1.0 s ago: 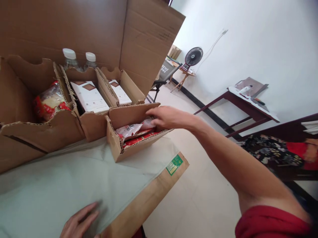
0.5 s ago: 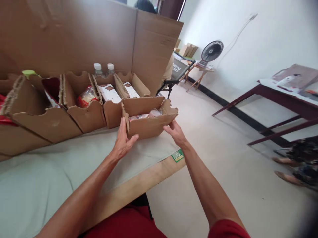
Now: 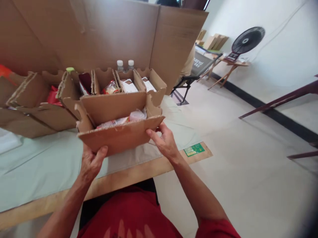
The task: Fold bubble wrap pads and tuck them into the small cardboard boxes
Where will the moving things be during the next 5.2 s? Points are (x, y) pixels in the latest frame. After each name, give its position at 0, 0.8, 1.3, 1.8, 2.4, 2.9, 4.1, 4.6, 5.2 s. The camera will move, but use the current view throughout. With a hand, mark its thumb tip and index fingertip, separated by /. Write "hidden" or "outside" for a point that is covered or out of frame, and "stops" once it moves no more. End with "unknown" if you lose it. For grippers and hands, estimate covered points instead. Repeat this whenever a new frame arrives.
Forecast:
small cardboard box with red and white packets: (121, 124) (101, 100) (137, 131) (148, 134) (182, 99) (165, 84) stops
small cardboard box with white carton: (151, 83) (151, 83) (151, 83) (151, 83) (151, 83) (151, 83) (173, 128) (145, 109) (145, 109)
folded bubble wrap pad: (138, 116) (125, 93) (149, 128) (163, 132) hidden hidden hidden hidden hidden
left hand: (109, 144)/(101, 132) (87, 124)/(86, 117) (117, 146)/(114, 137) (126, 150)/(123, 139) (136, 152)/(138, 144) (136, 153)/(139, 146) (147, 152)/(144, 137) (124, 149)/(126, 136) (19, 149)/(21, 143)
right hand: (150, 129)/(151, 124) (141, 109)/(142, 99) (157, 149)/(165, 135) (166, 148)/(178, 126) (180, 107)/(204, 100) (174, 108)/(183, 100) (184, 146)/(187, 137) (157, 138)/(160, 132) (88, 169)/(78, 169)

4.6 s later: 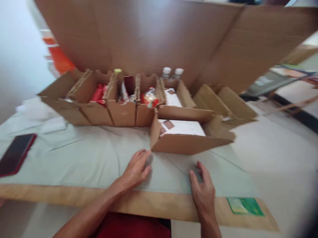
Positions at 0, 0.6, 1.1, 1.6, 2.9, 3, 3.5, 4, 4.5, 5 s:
bubble wrap strip: (52, 124) (52, 124) (55, 126) (61, 124) (131, 173) (129, 173) (120, 174) (118, 180) (128, 169) (129, 169)
left hand: (146, 167)/(152, 153) (59, 136)/(62, 130) (71, 147)/(71, 151) (67, 141)/(71, 141) (102, 170)/(104, 164) (93, 167)/(93, 158) (98, 175)/(104, 169) (87, 166)/(86, 167) (94, 180)/(102, 172) (115, 180)/(123, 165)
right hand: (190, 169)/(194, 161) (106, 178)/(98, 175) (101, 173)/(100, 163) (81, 141)/(86, 130) (180, 175)/(178, 169) (173, 171)/(171, 164) (151, 175)/(146, 170) (161, 169)/(157, 167) (175, 193)/(165, 182) (142, 183)/(138, 172)

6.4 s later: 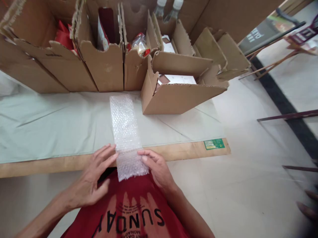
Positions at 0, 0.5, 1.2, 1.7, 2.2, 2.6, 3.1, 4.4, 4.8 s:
small cardboard box with white carton: (181, 85) (181, 85) (181, 85) (181, 85) (181, 85) (181, 85) (181, 85) (187, 90) (194, 73)
bubble wrap strip: (127, 136) (124, 124) (123, 124) (121, 126) (121, 127) (124, 135) (204, 103) (205, 89) (214, 80)
left hand: (107, 171)/(119, 154) (116, 141)/(113, 126) (115, 140)/(115, 133) (114, 137)/(112, 127) (111, 127)/(108, 121) (124, 141)/(124, 138) (135, 142)/(135, 128) (164, 112)/(154, 89) (155, 120)/(139, 92)
right hand: (141, 156)/(137, 154) (138, 151)/(132, 144) (132, 144)/(128, 140) (126, 142)/(123, 134) (125, 137)/(122, 129) (128, 143)/(128, 135) (221, 99)/(216, 94) (196, 107)/(198, 100) (204, 112)/(207, 103)

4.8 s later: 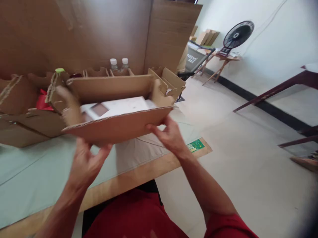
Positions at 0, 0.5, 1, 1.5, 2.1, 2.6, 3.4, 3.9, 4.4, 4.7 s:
small cardboard box with white carton: (118, 111) (107, 112) (132, 138) (170, 125) (159, 100) (149, 87) stops
small cardboard box with white carton: (122, 73) (122, 73) (122, 73) (122, 73) (122, 73) (122, 73) (153, 128) (134, 129) (119, 116) (119, 116)
bubble wrap strip: (151, 104) (142, 107) (159, 140) hidden hidden hidden hidden hidden hidden hidden
right hand: (150, 128)/(154, 120) (137, 128)/(142, 122) (160, 159)/(163, 133) (170, 147)/(188, 134) (151, 120)/(174, 111) (146, 122)/(150, 111) (180, 148)/(172, 144) (152, 143)/(154, 139) (143, 140)/(143, 133) (137, 159)/(137, 155)

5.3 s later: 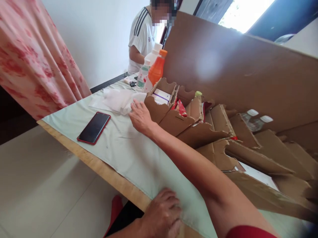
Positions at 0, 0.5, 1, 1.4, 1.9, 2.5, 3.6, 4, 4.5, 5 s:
bubble wrap strip: (133, 102) (131, 101) (158, 154) (179, 221) (189, 192) (202, 204) (194, 207) (191, 207) (189, 204) (193, 205)
left hand: (179, 223)/(181, 218) (180, 221)/(183, 219) (156, 192)/(157, 171) (163, 195)/(163, 185) (174, 183)/(170, 167) (170, 173)/(167, 160) (172, 203)/(174, 187) (159, 183)/(151, 180) (181, 155)/(178, 146) outside/(192, 232)
right hand: (133, 115)/(131, 117) (129, 107)/(128, 107) (191, 167)/(187, 160) outside outside outside outside (231, 232)/(227, 231) outside/(205, 236) outside/(192, 222)

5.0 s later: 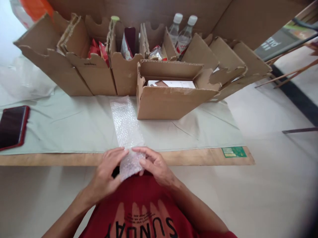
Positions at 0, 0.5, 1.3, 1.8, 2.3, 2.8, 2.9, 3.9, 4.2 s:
bubble wrap strip: (128, 136) (125, 124) (122, 130) (125, 133) (121, 145) (138, 154) (140, 155) (166, 70) (150, 73)
left hand: (121, 169)/(128, 153) (120, 134)/(114, 120) (118, 145)/(117, 136) (117, 137)/(115, 130) (121, 150)/(121, 141) (135, 159)/(130, 142) (137, 158)/(134, 146) (155, 99)/(158, 77) (146, 97)/(146, 90)
right hand: (139, 161)/(131, 148) (139, 146)/(131, 141) (134, 149)/(130, 145) (130, 146)/(126, 137) (128, 150)/(125, 146) (144, 150)/(143, 146) (146, 153)/(143, 141) (172, 65)/(170, 52) (160, 65)/(157, 58)

